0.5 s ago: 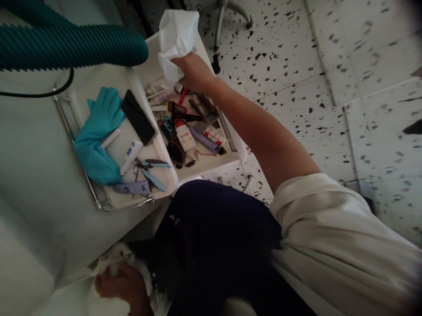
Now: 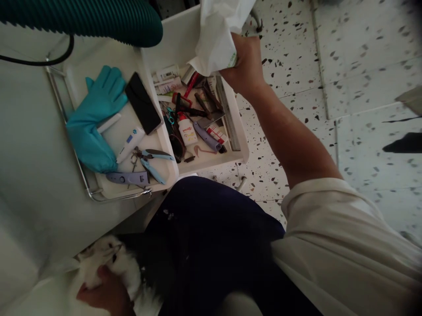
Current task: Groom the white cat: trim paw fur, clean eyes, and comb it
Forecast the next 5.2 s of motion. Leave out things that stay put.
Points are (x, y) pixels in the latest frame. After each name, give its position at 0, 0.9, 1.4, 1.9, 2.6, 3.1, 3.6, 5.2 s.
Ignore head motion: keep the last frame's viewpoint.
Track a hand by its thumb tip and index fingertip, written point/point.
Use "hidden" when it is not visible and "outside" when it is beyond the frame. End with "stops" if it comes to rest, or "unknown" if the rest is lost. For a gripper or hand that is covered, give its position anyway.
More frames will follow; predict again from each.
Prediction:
white and green tissue pack: (219, 35) (191, 139) (210, 139) (200, 146) (200, 146) (200, 146) (200, 146) hidden
right hand: (218, 62)/(216, 58) (197, 157)/(191, 157) (199, 160)/(196, 155) (184, 93)/(183, 90) (168, 84)/(171, 85) (174, 81)/(175, 86) (173, 112)/(182, 117) unknown

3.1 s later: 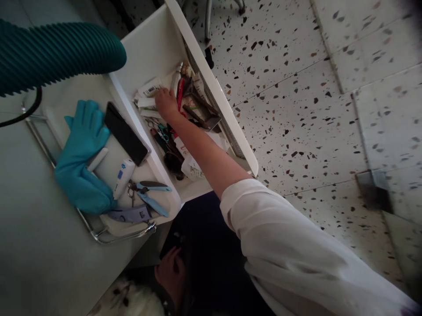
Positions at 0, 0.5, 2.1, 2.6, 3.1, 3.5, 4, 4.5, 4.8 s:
white and green tissue pack: (199, 160) (199, 160) hidden hidden (190, 93) stops
teal rubber grooming glove: (80, 156) (80, 156) (80, 156) (80, 156) (80, 156) (80, 156) (85, 160) (81, 165) (78, 169)
left hand: (178, 256)/(176, 252) (177, 255)/(179, 250) (178, 254)/(181, 247) (179, 254)/(182, 248) (178, 255)/(182, 248) (168, 264)/(171, 255) (97, 202)/(90, 203) unknown
right hand: (158, 97)/(161, 101) (164, 130)/(175, 133) unknown

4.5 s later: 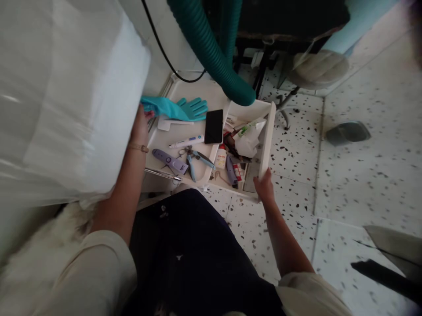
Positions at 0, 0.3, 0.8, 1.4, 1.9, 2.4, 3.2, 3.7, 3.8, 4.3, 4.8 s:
right hand: (254, 177)/(267, 168) (268, 190)/(279, 182) unknown

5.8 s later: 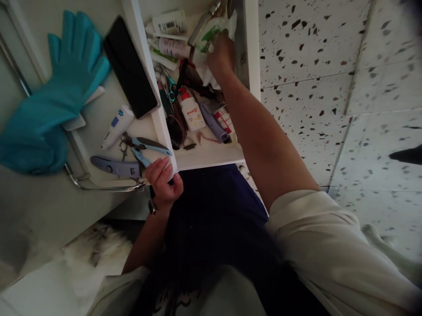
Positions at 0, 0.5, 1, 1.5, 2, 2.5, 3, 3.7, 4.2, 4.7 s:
white drawer of grooming tools: (198, 77) (198, 77) (198, 77) (198, 77) (198, 77) (198, 77) (198, 77) (198, 77) (194, 72) (189, 66)
white and green tissue pack: (212, 44) (170, 97) (167, 94) stops
left hand: (177, 175)/(171, 168) (176, 168)/(174, 163) (176, 165)/(176, 160) (176, 164)/(178, 159) (177, 165)/(179, 159) (177, 164)/(180, 159) (178, 165)/(182, 159) (180, 165)/(185, 157) (182, 166)/(185, 156) (179, 169)/(177, 158)
right hand: (215, 47)/(216, 36) (163, 93)/(155, 81) (192, 42)/(189, 50) (192, 50)/(195, 30) (208, 44)/(211, 32) (207, 63)/(213, 56) (209, 64)/(213, 57) (262, 108)/(261, 101) unknown

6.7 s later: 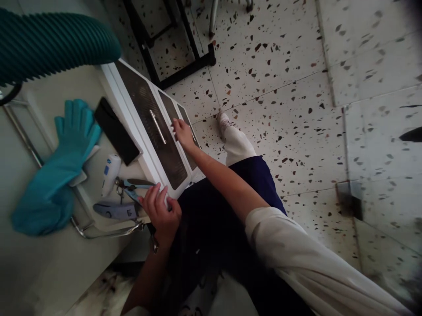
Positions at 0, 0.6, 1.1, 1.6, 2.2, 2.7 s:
white drawer of jars and bottles: (177, 127) (178, 127) (185, 124) (188, 119) stops
left hand: (169, 198)/(166, 188) (170, 194)/(159, 188) (170, 194)/(164, 186) (169, 196)/(158, 186) stops

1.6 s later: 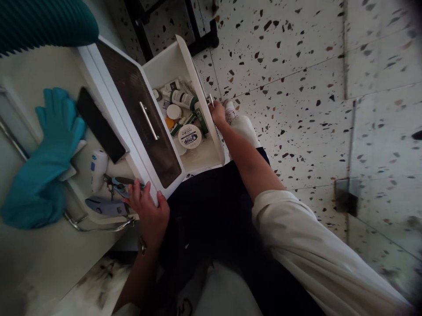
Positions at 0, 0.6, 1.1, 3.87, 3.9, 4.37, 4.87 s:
left hand: (161, 193)/(149, 183) (161, 192)/(147, 184) (161, 192)/(146, 182) (162, 197)/(158, 187) (162, 197)/(159, 187) (166, 204)/(161, 191) (187, 266)/(150, 264)

